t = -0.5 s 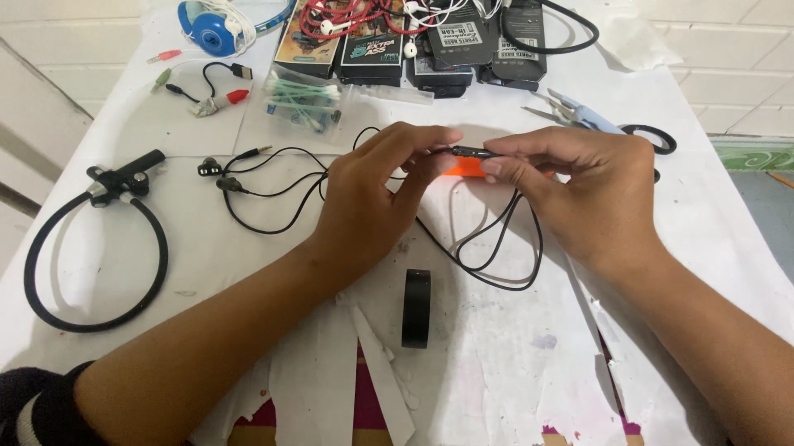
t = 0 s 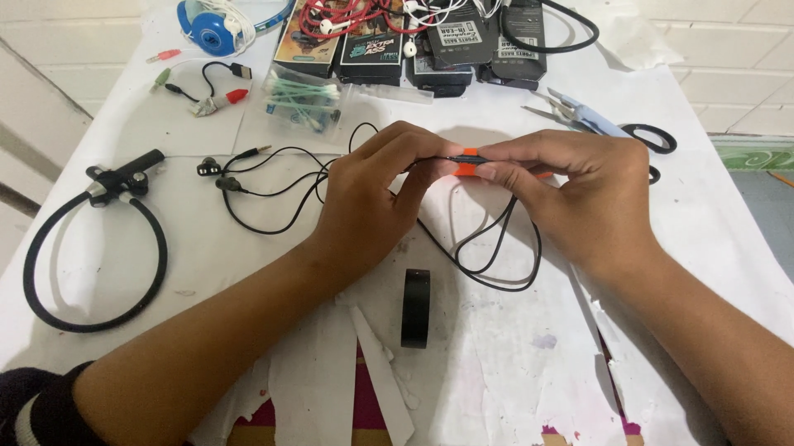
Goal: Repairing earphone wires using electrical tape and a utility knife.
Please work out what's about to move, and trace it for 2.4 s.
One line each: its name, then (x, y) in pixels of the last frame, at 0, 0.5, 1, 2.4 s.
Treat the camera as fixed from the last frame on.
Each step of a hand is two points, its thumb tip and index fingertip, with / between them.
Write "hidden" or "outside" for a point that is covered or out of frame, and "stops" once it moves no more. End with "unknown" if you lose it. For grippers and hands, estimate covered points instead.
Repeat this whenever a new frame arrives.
left hand: (443, 157)/(456, 152) (436, 153)/(452, 157) (440, 159)/(457, 159) (444, 161)/(442, 165)
right hand: (481, 167)/(483, 155) (468, 177)/(468, 158) (478, 168)/(478, 172) (470, 175)/(474, 163)

